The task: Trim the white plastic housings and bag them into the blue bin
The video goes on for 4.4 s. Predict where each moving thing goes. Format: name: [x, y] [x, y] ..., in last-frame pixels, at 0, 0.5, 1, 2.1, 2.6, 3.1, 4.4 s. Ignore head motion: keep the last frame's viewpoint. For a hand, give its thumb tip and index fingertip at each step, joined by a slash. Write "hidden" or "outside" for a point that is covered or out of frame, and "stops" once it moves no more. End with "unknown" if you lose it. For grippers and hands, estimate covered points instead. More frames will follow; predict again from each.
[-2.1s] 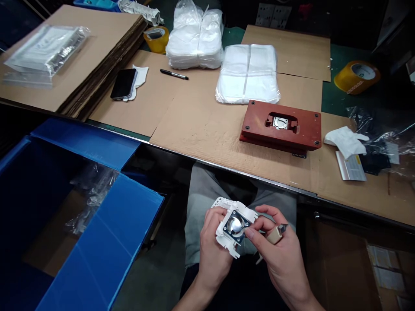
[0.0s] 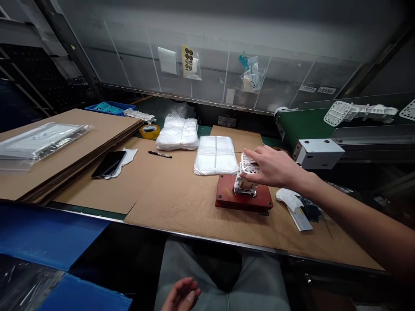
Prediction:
white plastic housing with metal insert: [246, 175] [245, 178] [244, 180] hidden hidden [204, 306] outside
clear plastic bag: hidden hidden hidden hidden hidden [220, 159] [287, 289]
right hand: [244, 174]/[245, 156] [243, 184]/[244, 157] [242, 180]/[242, 158] [204, 166]/[207, 165] [206, 166]/[209, 165] [213, 154]/[216, 154] [263, 280]/[260, 292]

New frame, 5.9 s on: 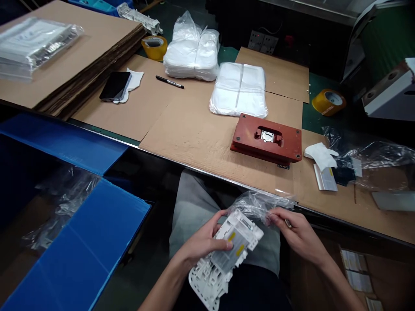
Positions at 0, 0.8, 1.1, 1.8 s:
white plastic housing with metal insert: [226, 257] [227, 248] [232, 240] [237, 225]
beige trimming knife: [289, 224] [278, 236] [259, 257] [265, 231]
clear plastic bag: [259, 206] [261, 206] [252, 208] [231, 220]
left hand: [234, 248]/[230, 212] [234, 232]/[228, 205] [233, 216]/[225, 207] [221, 240]/[220, 238]
right hand: [270, 218]/[267, 227] [267, 233]/[265, 241] [243, 255]/[235, 247] [246, 232]/[243, 234]

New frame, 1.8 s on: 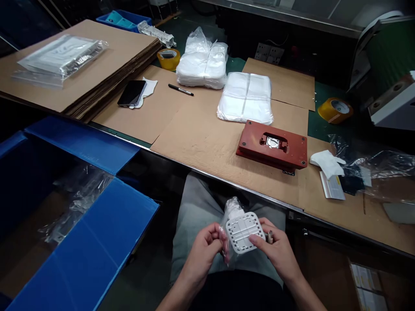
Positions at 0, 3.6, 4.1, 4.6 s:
white plastic housing: hidden outside outside [289, 94]
beige trimming knife: [270, 236] hidden outside [349, 167]

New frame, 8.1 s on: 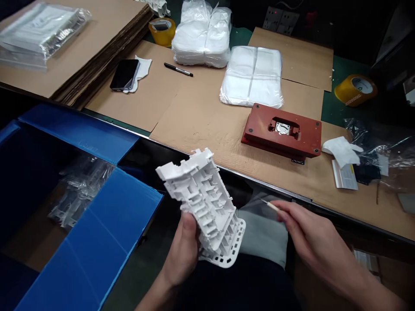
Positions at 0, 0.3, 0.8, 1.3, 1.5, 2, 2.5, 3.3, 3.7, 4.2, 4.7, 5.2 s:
white plastic housing: hidden [210, 206] [229, 216] [241, 228] [242, 228] [238, 223] [207, 206] [187, 206] [188, 207] [184, 206] [183, 204] [231, 249]
beige trimming knife: [274, 207] [266, 207] [259, 215] [254, 216] [255, 218] [260, 214] [273, 197] [252, 217] [253, 217] [252, 222] [245, 238] [290, 201]
right hand: [283, 218]/[270, 209] [269, 212]/[262, 208] [271, 220]/[252, 211] [250, 299]/[223, 267] [249, 299]/[222, 265] [255, 286]/[235, 256] [269, 202]/[265, 190] [245, 230]/[248, 206] [247, 230]/[249, 205] [239, 240]/[250, 209] [241, 247]/[240, 226] [275, 209]/[263, 194]

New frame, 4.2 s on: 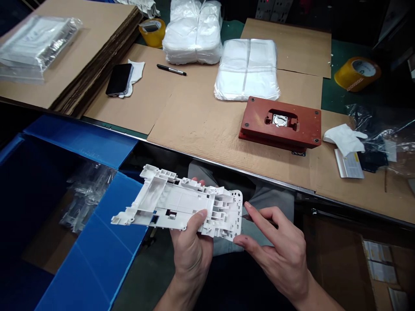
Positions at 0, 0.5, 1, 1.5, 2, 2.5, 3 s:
white plastic housing: [182, 206] [180, 203] [230, 246] [227, 256] [228, 256] [237, 252] [225, 236]
beige trimming knife: [250, 218] [244, 234] [289, 194] [288, 182] [289, 182] [261, 207] [309, 184]
left hand: [207, 207]/[178, 184] [203, 203]/[176, 183] [212, 202]/[245, 223] [206, 205]/[262, 251] [208, 206]/[260, 254] [220, 212]/[258, 241] [207, 219]/[256, 221]
right hand: [239, 237]/[248, 204] [241, 243]/[239, 222] [274, 203]/[260, 189] [260, 227]/[246, 202] [259, 226]/[248, 204] [249, 212]/[247, 213] [294, 183]/[290, 179]

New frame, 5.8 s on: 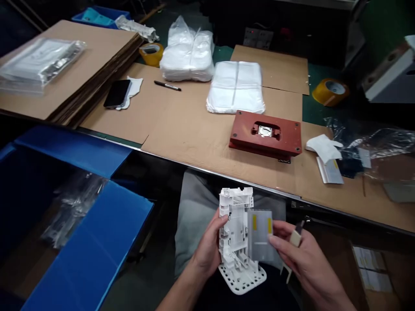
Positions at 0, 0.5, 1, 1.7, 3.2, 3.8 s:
white plastic housing: [238, 239] [235, 246] [234, 248] [234, 279] [228, 276] [234, 246]
beige trimming knife: [294, 244] [269, 234] [261, 240] [260, 274] [253, 266] [261, 244]
gray plate with yellow strips: [261, 234] [237, 230] [234, 235] [234, 267] [230, 263] [234, 246]
left hand: [228, 214]/[233, 202] [222, 217]/[230, 208] [242, 257]/[226, 216] [247, 289]/[227, 238] [241, 287]/[228, 245] [247, 246]/[233, 224]
right hand: [269, 238]/[265, 223] [242, 230]/[247, 222] [239, 239]/[236, 226] [239, 278]/[233, 252] [237, 266]/[232, 240] [247, 240]/[241, 228]

